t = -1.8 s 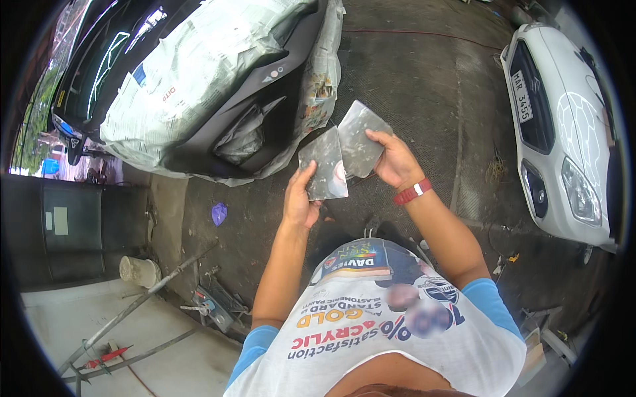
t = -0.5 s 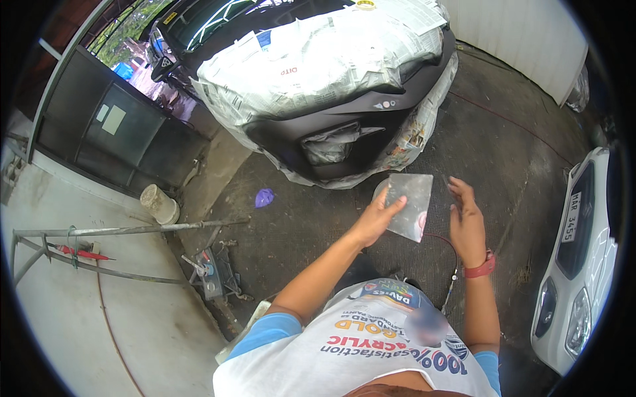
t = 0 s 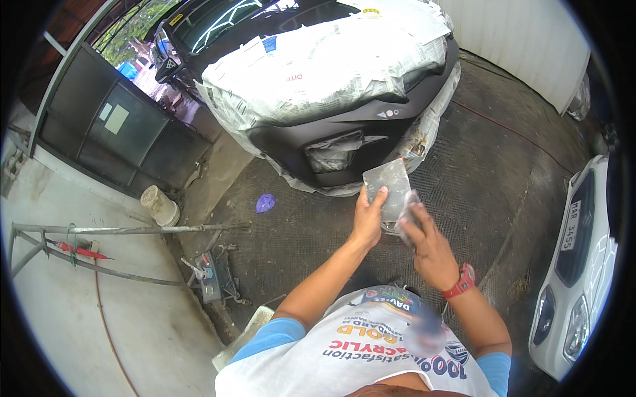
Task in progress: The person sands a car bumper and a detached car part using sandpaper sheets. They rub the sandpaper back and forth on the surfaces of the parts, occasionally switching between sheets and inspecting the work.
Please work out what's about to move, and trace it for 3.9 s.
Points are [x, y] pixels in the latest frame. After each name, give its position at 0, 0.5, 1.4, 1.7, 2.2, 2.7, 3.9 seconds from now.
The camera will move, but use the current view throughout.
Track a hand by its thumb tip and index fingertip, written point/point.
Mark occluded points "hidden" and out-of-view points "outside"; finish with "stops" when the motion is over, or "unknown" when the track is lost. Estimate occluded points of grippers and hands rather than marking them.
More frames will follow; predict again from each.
gray metal putty spreader: [389, 189] [394, 198] [393, 185] [396, 192] [409, 200] [397, 185] [401, 189]
gray metal putty spreader: [408, 214] [445, 197] [427, 216] [444, 219] [444, 203] [435, 198] [431, 198]
left hand: [383, 188]/[383, 179] [390, 193]/[388, 182] [387, 183]/[384, 172] [391, 185]/[392, 175] [406, 195]/[401, 181] [391, 183]/[388, 170] [396, 183]/[393, 169]
right hand: [420, 243]/[404, 221] [444, 221]/[427, 199] [437, 217]/[437, 194] [449, 213]/[453, 198] [441, 223]/[427, 201] [438, 218]/[427, 195] [431, 217]/[428, 184]

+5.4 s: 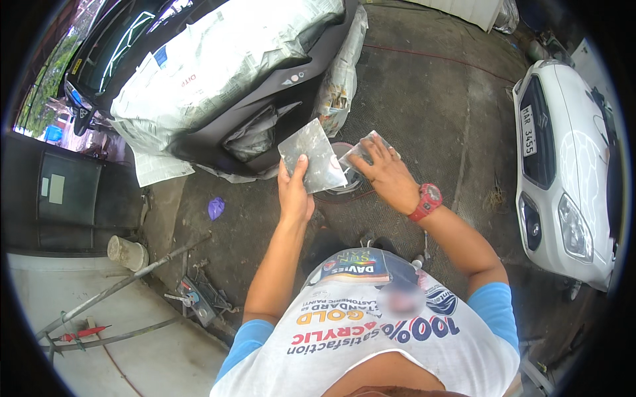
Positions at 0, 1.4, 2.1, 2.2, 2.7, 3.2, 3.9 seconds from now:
gray metal putty spreader: [312, 157] [330, 161] [327, 169] [320, 158] [297, 157] [325, 159] [326, 161]
gray metal putty spreader: [366, 153] [361, 152] [376, 184] [377, 170] [356, 171] [357, 165] [379, 165]
left hand: [302, 154]/[299, 143] [319, 158]/[317, 145] [318, 162]/[323, 148] [314, 156]/[315, 143] [290, 156]/[285, 146] [315, 157]/[314, 146] [320, 158]/[323, 146]
right hand: [376, 171]/[351, 155] [364, 171]/[353, 142] [381, 174]/[377, 158] [385, 176]/[381, 163] [365, 199]/[333, 190] [360, 179]/[350, 151] [381, 173]/[378, 152]

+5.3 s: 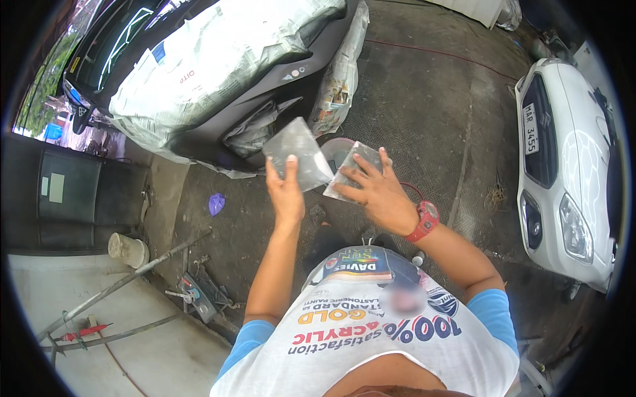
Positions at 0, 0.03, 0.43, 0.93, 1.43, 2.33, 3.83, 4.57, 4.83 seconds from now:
gray metal putty spreader: [298, 155] [294, 156] [326, 163] [304, 150] [342, 175] [317, 159] [339, 184] [306, 157] [324, 167]
gray metal putty spreader: [356, 173] [359, 172] [365, 161] [362, 192] [378, 155] [372, 161] [382, 179] [338, 193] [358, 158]
left hand: [290, 156]/[283, 146] [282, 156]/[277, 146] [317, 157]/[315, 145] [295, 151]/[287, 140] [333, 167]/[330, 153] [311, 159]/[308, 148] [331, 175]/[335, 161] [301, 159]/[298, 149] [315, 164]/[315, 152]
right hand: [368, 194]/[339, 186] [372, 195]/[342, 188] [381, 178]/[364, 153] [368, 191]/[367, 167] [386, 169]/[376, 145] [380, 185]/[354, 168] [386, 168]/[379, 155] [358, 211]/[329, 199] [375, 175]/[360, 147]

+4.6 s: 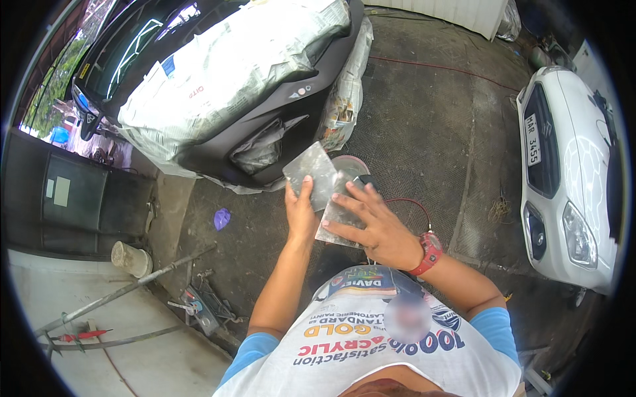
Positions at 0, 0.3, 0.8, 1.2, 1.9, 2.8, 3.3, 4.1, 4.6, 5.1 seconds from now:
gray metal putty spreader: [312, 175] [329, 185] [307, 169] [334, 183] [328, 170] [317, 169] [335, 179] [343, 185] [312, 176] [322, 172]
gray metal putty spreader: [343, 210] [362, 176] [367, 207] [387, 169] [363, 172] [364, 188] [367, 171] [389, 201] [372, 192] [370, 169]
left hand: [307, 177]/[304, 167] [321, 182]/[320, 171] [300, 170]/[296, 158] [327, 180]/[327, 168] [320, 170]/[316, 158] [313, 170]/[309, 161] [326, 175]/[324, 162] [334, 178]/[338, 164] [302, 176]/[296, 166] [314, 173]/[310, 162]
right hand: [363, 228]/[334, 216] [379, 193]/[364, 165] [373, 201]/[366, 185] [394, 186]/[384, 162] [373, 201]/[350, 179] [373, 213]/[344, 200] [387, 191]/[371, 162] [393, 194]/[387, 177] [381, 214]/[354, 201] [384, 196]/[357, 176]

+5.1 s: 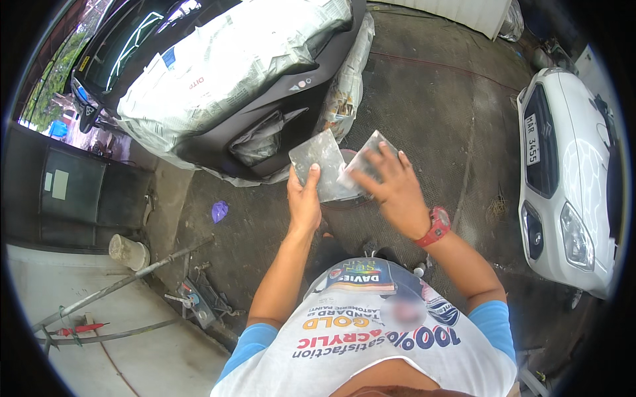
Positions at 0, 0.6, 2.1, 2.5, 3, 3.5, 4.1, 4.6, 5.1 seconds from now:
gray metal putty spreader: [322, 165] [309, 165] [271, 112] [281, 107] [283, 103] [263, 136] [259, 154] [259, 151] hidden
gray metal putty spreader: [371, 163] [349, 193] [306, 119] [305, 107] [322, 92] [334, 117] [319, 91] stops
left hand: [315, 165]/[311, 154] [304, 164]/[300, 155] [264, 108]/[266, 106] [273, 103]/[277, 100] [277, 102]/[276, 99] [256, 131]/[256, 132] [252, 148]/[252, 150] [252, 146]/[252, 148] unknown
right hand: [384, 190]/[357, 168] [368, 220]/[332, 211] [309, 136]/[287, 124] [310, 131]/[294, 107] [325, 111]/[303, 98] [347, 111]/[339, 108] [306, 105]/[304, 93] [306, 104]/[303, 92] [303, 100]/[301, 88]

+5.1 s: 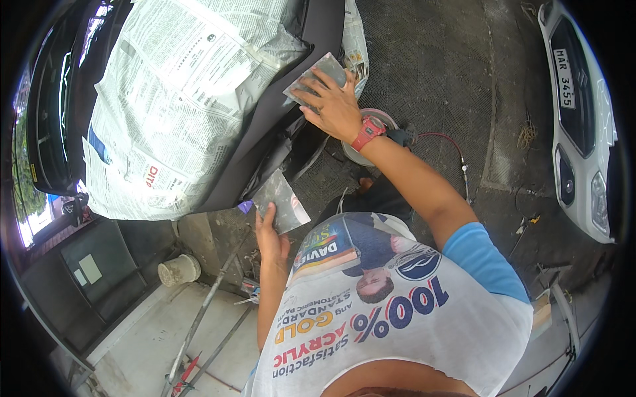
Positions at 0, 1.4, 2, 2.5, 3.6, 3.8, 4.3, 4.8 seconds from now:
gray metal putty spreader: hidden [281, 199] [274, 171] [249, 182] [273, 198] [276, 195] stops
gray metal putty spreader: [317, 81] [316, 92] [305, 162] [317, 156] [322, 91] [316, 83] stops
right hand: [305, 108]/[294, 92] [308, 119]/[296, 103] [310, 194]/[290, 177] [316, 195]/[297, 176] [313, 118]/[302, 104] [307, 110]/[296, 94] stops

